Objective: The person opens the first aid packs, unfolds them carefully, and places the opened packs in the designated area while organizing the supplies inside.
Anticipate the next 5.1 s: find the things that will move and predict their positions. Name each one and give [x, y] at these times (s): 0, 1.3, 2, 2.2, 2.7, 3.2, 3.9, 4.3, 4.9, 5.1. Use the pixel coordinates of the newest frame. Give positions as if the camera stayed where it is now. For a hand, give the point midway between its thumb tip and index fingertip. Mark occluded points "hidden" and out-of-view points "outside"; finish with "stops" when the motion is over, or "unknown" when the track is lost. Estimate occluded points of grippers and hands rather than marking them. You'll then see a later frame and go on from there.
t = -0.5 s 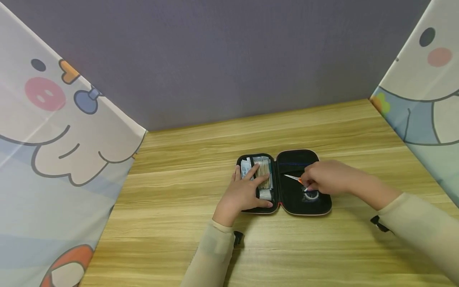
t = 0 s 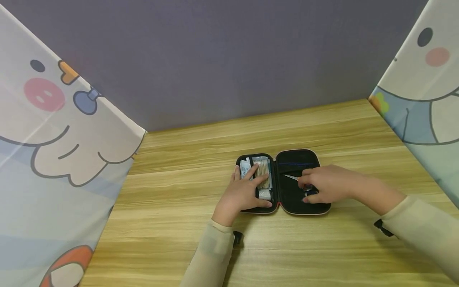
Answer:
small orange-handled scissors: [298, 179] [300, 184] [299, 173] [299, 170] [299, 164] [299, 163] [300, 162] [296, 164] stops
right hand: [305, 199] [310, 191] [303, 170] [303, 166] [314, 172] [314, 170] [318, 166] [323, 176] [318, 177] [317, 177]

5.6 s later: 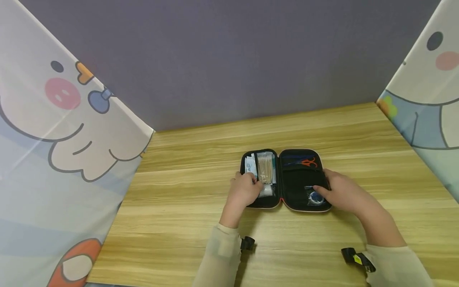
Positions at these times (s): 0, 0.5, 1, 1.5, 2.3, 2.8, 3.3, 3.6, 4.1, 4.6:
red zippered first aid case: [282, 179] [281, 180] [281, 180] [278, 178] [281, 174] [281, 173] [276, 181] [279, 177] [274, 174] [279, 174]
left hand: [258, 189] [257, 187] [255, 181] [236, 165] [259, 158] [271, 162] [280, 177] [283, 172] [256, 155] [239, 166]

